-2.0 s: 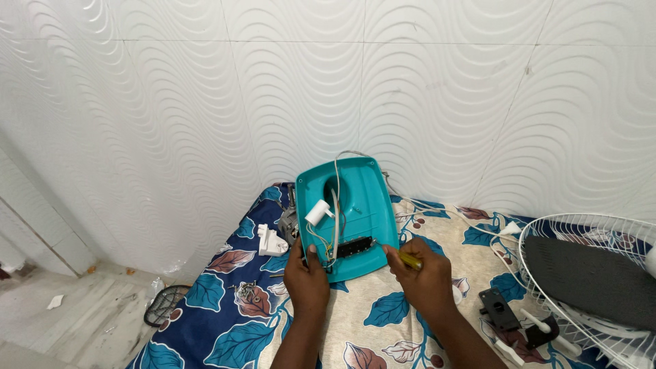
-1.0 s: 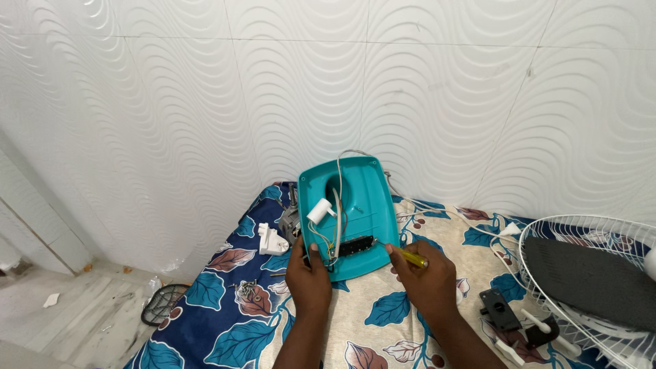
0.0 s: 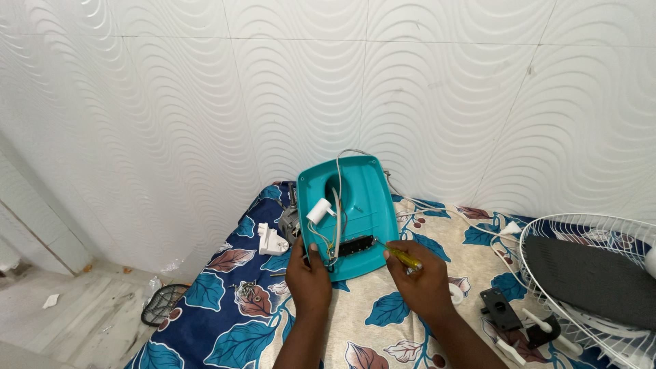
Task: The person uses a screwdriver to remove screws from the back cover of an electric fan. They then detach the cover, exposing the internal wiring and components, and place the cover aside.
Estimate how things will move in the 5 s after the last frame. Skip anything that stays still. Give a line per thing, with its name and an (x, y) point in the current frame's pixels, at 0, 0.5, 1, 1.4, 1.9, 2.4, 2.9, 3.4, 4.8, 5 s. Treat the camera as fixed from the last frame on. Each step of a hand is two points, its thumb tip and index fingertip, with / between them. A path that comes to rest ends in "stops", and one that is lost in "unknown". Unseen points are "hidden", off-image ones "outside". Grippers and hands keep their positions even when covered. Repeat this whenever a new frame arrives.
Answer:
yellow-handled screwdriver: (403, 257) (407, 251) (390, 276) (374, 295) (390, 286) (410, 250) (411, 253) (413, 254) (402, 266) (405, 256)
right hand: (386, 255)/(389, 245) (389, 249)/(398, 249) (392, 260)/(381, 256) (384, 265)/(383, 254) (387, 262)/(375, 254) (397, 250)/(393, 242) (393, 250)/(398, 244) (395, 251)/(397, 242) (387, 266)/(385, 250) (388, 252)/(397, 245)

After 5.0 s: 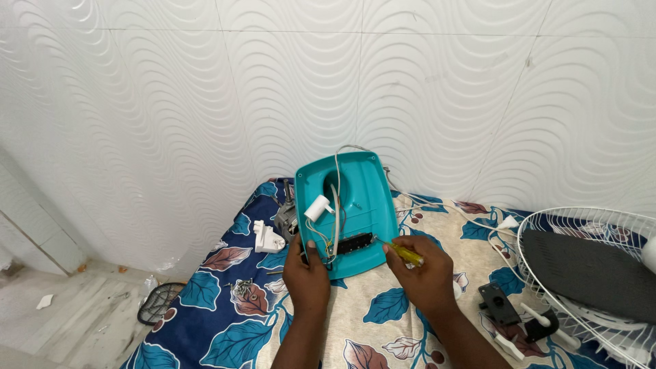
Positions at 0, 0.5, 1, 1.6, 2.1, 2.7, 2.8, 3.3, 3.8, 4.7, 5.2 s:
yellow-handled screwdriver: (404, 253) (406, 252) (407, 259) (409, 260) (393, 251) (387, 248) (386, 248) (388, 250) (387, 248) (383, 263) (353, 285)
right hand: (386, 250)/(395, 242) (388, 249)/(391, 240) (391, 255)/(389, 248) (392, 252)/(393, 244) (379, 246)/(382, 235) (375, 242)/(380, 238) (374, 243)/(379, 239) (375, 244)/(381, 237) (375, 244)/(381, 239) (369, 264)/(370, 256) (353, 293)/(342, 268)

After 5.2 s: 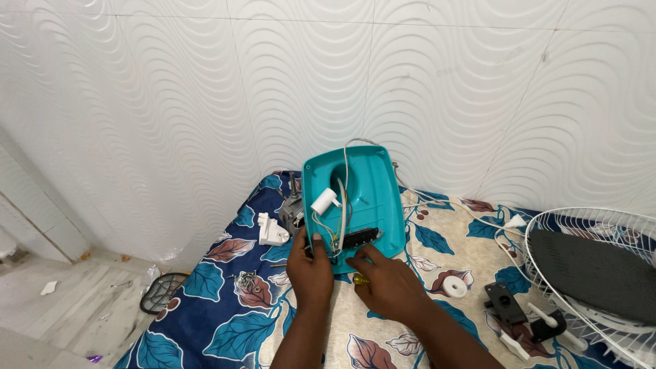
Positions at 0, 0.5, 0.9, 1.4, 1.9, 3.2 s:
yellow-handled screwdriver: (360, 279) (364, 275) (367, 272) (356, 281) (359, 280) (377, 266)
left hand: (318, 235)/(316, 224) (319, 235)/(316, 226) (313, 231)/(293, 223) (334, 269)/(335, 262) (333, 279)/(333, 277) (266, 267)/(261, 262)
right hand: (359, 287)/(349, 262) (359, 281)/(355, 267) (357, 273)/(356, 263) (350, 280)/(344, 268) (343, 285)/(345, 273) (360, 264)/(365, 266)

